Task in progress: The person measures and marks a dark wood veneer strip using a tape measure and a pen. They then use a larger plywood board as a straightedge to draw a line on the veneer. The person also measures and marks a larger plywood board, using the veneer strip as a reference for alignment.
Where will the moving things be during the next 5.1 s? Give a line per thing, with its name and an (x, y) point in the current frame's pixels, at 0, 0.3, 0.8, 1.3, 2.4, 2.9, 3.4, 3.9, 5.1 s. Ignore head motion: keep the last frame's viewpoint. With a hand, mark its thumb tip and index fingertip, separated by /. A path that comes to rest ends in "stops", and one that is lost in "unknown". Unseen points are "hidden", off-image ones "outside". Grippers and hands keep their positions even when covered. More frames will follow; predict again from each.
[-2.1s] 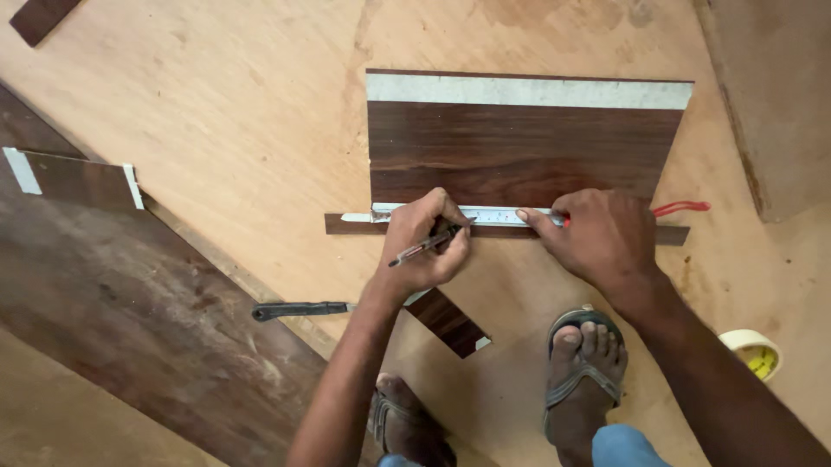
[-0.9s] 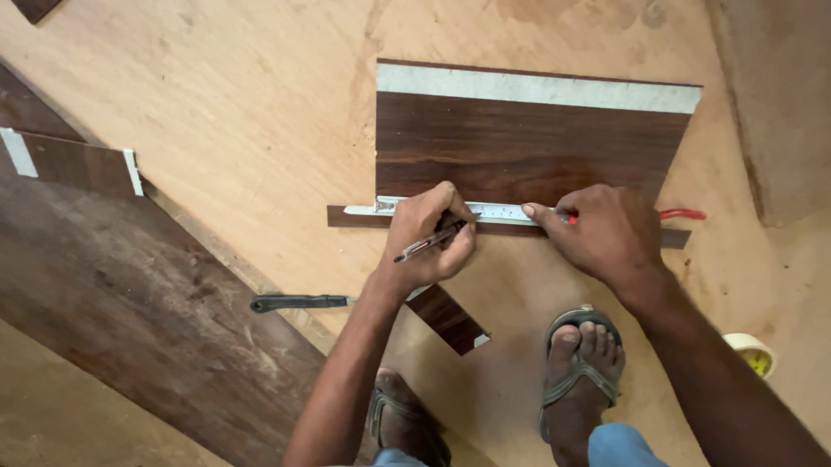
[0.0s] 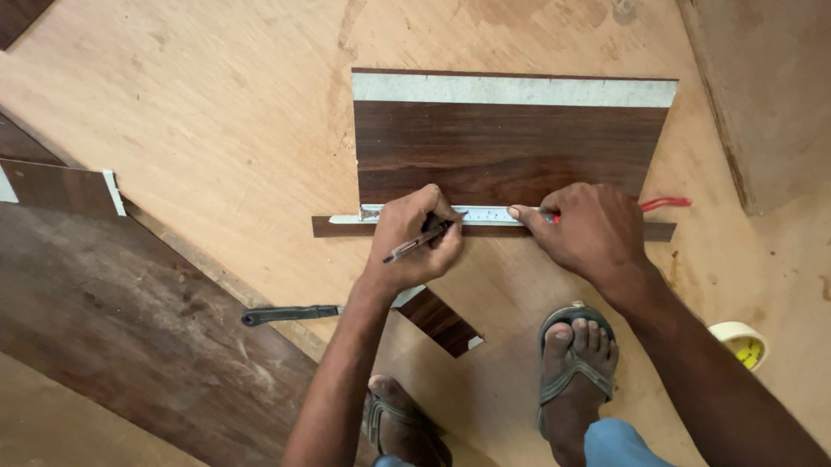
pen: (423, 239) (420, 236) (421, 238) (424, 238) (421, 237) (422, 238) (424, 239) (424, 239) (437, 259)
right hand: (515, 214)/(544, 222) (515, 216)/(544, 222) (513, 215)/(542, 223) (514, 214)/(543, 223) (515, 214)/(543, 222) (516, 215)/(544, 225) (515, 214)/(542, 222) (515, 214)/(542, 224) (517, 223)/(560, 218)

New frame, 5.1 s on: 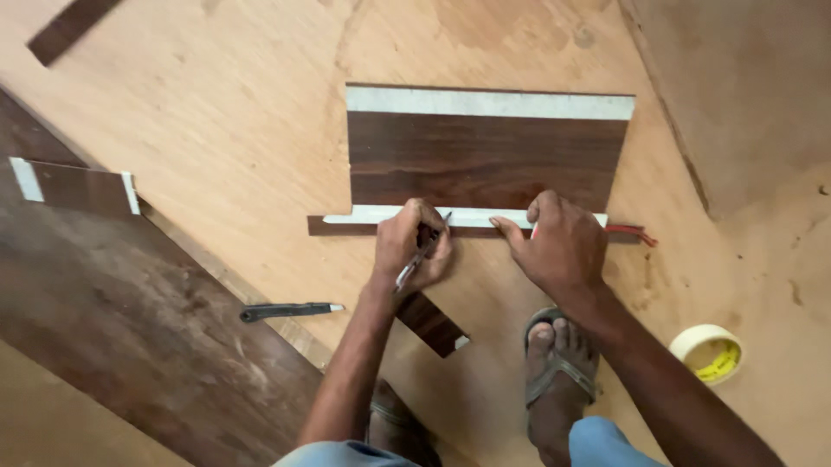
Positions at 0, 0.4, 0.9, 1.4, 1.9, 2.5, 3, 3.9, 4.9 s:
pen: (422, 253) (428, 256) (430, 256) (430, 258) (431, 258) (431, 258) (419, 258) (394, 328) (410, 316)
red tape measure: (536, 232) (535, 229) (537, 229) (537, 229) (538, 229) (536, 230) (537, 229) (600, 247) (739, 268)
left hand: (447, 228)/(434, 224) (445, 229)/(430, 231) (446, 227)/(431, 234) (446, 228)/(430, 236) (447, 226)/(432, 241) (449, 226)/(433, 238) (442, 231)/(426, 235) (395, 308)/(425, 284) (418, 328)/(422, 296)
right hand: (498, 223)/(537, 218) (496, 221)/(535, 220) (496, 222)/(536, 220) (496, 223)/(535, 221) (497, 223)/(536, 222) (498, 225)/(536, 222) (496, 222)/(537, 221) (554, 232)/(585, 232) (731, 251)/(743, 259)

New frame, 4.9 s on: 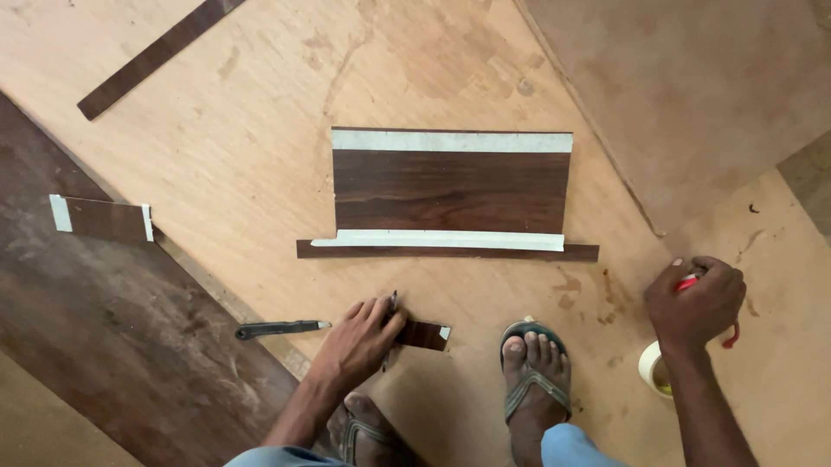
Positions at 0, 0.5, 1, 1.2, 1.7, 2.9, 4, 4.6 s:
pen: (390, 331) (388, 333) (389, 334) (386, 326) (351, 268) (336, 264) (311, 239) (308, 237)
plywood board: (686, 80) (686, 80) (681, 80) (683, 78) (675, 72) (692, 31) (558, 87) (530, 111)
small dark veneer piece with taped ends: (415, 335) (419, 322) (413, 317) stops
left hand: (397, 343)/(401, 312) (404, 339)/(402, 302) (408, 339)/(402, 302) (405, 325)/(394, 293) (375, 267)/(357, 231) (359, 266)/(331, 234) (337, 241)/(305, 211) (333, 233)/(302, 209)
right hand: (682, 267)/(693, 273) (682, 268)/(697, 272) (714, 172)/(711, 202) (714, 173)/(707, 190) (716, 177)/(712, 189) (782, 69)/(788, 73) (678, 164)/(647, 187) (635, 187)/(622, 226)

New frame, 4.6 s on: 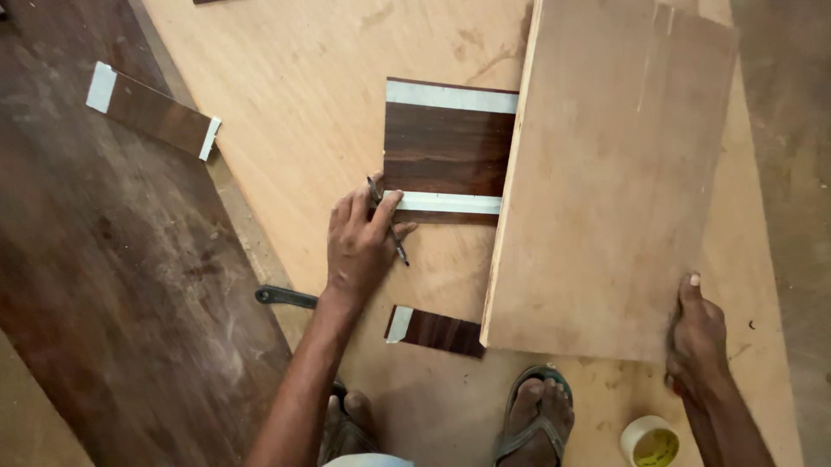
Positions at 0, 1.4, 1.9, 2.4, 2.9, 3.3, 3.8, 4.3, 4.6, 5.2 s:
pen: (388, 222) (389, 209) (386, 209) (429, 341) (416, 286) (416, 233) stops
plywood board: (608, 179) (541, 162) (537, 163) (542, 163) (545, 166) (535, 161) (544, 156) (538, 154) stops
small dark veneer piece with taped ends: (436, 332) (436, 332) (436, 332) (454, 348) (434, 345) stops
left hand: (413, 226)/(395, 192) (411, 211)/(394, 181) (410, 210)/(392, 181) (417, 364)/(430, 345) (429, 286)/(427, 263) (426, 223)/(422, 199) (429, 222)/(427, 198) (430, 223)/(428, 199) stops
right hand: (694, 279)/(664, 308) (639, 266)/(629, 300) (638, 265)/(627, 299) (644, 262)/(623, 287) (639, 273)/(615, 287) (641, 271)/(615, 281) (645, 277)/(626, 304) (641, 270)/(618, 285) stops

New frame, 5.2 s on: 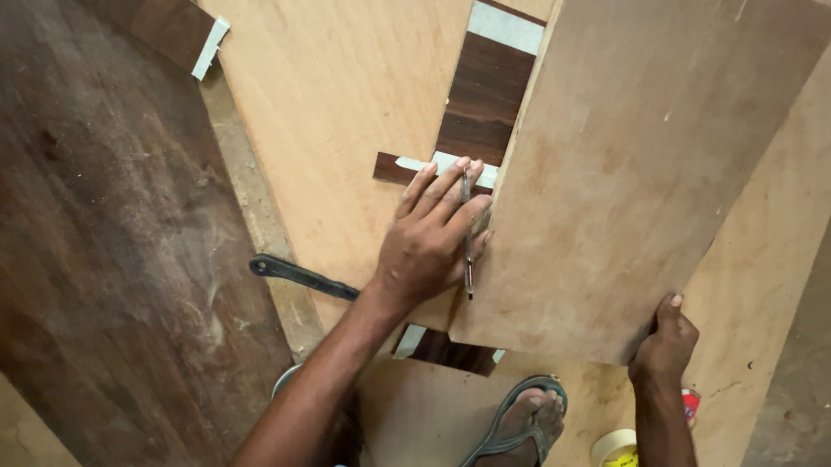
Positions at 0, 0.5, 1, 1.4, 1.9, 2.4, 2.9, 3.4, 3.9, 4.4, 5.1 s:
pen: (467, 237) (470, 239) (469, 239) (469, 238) (469, 238) (461, 272) (473, 270) stops
plywood board: (628, 163) (628, 162) (628, 165) (628, 163) (627, 163) (633, 168) (627, 161) (620, 147) (623, 143) (621, 146) (621, 149)
left hand: (486, 229)/(484, 201) (486, 234)/(481, 206) (487, 236)/(483, 207) (487, 237)/(482, 207) (488, 237)/(481, 207) (484, 257)/(479, 231) (492, 265)/(490, 230) stops
right hand: (678, 297)/(647, 313) (665, 293)/(646, 326) (658, 294)/(650, 314) (662, 295)/(653, 327) (662, 300)/(651, 332) (749, 303)/(732, 296) (783, 96)/(799, 67) (791, 45)/(809, 11) (793, 42)/(806, 13) (803, 45)/(814, 7) outside

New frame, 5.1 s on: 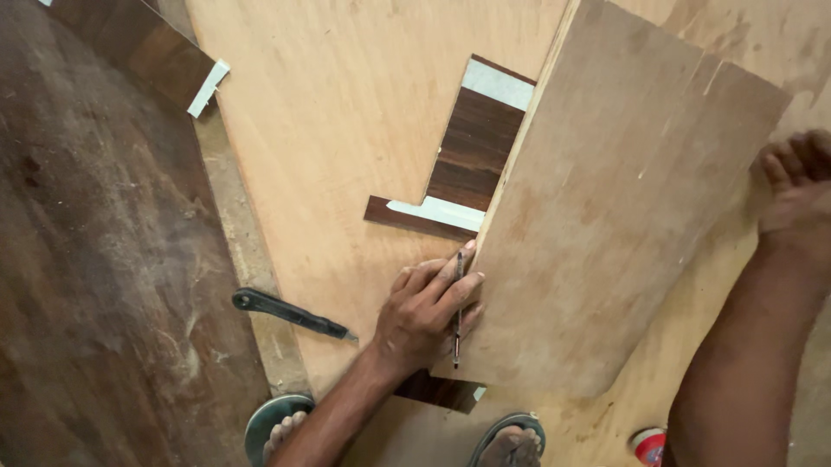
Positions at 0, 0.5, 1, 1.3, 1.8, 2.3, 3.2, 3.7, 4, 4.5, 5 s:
pen: (458, 310) (458, 307) (459, 260) (476, 201) (485, 210) stops
left hand: (477, 306)/(478, 272) (477, 303)/(476, 271) (497, 270)/(474, 218) (506, 214)/(487, 154) (507, 216)/(499, 170) (510, 215)/(499, 167) (510, 217)/(501, 172) stops
right hand: outside/(806, 141) (802, 148)/(782, 133) (753, 146)/(773, 121) (745, 148)/(769, 118) (742, 141)/(757, 113) (752, 139)/(772, 131) (756, 121)/(769, 95) stops

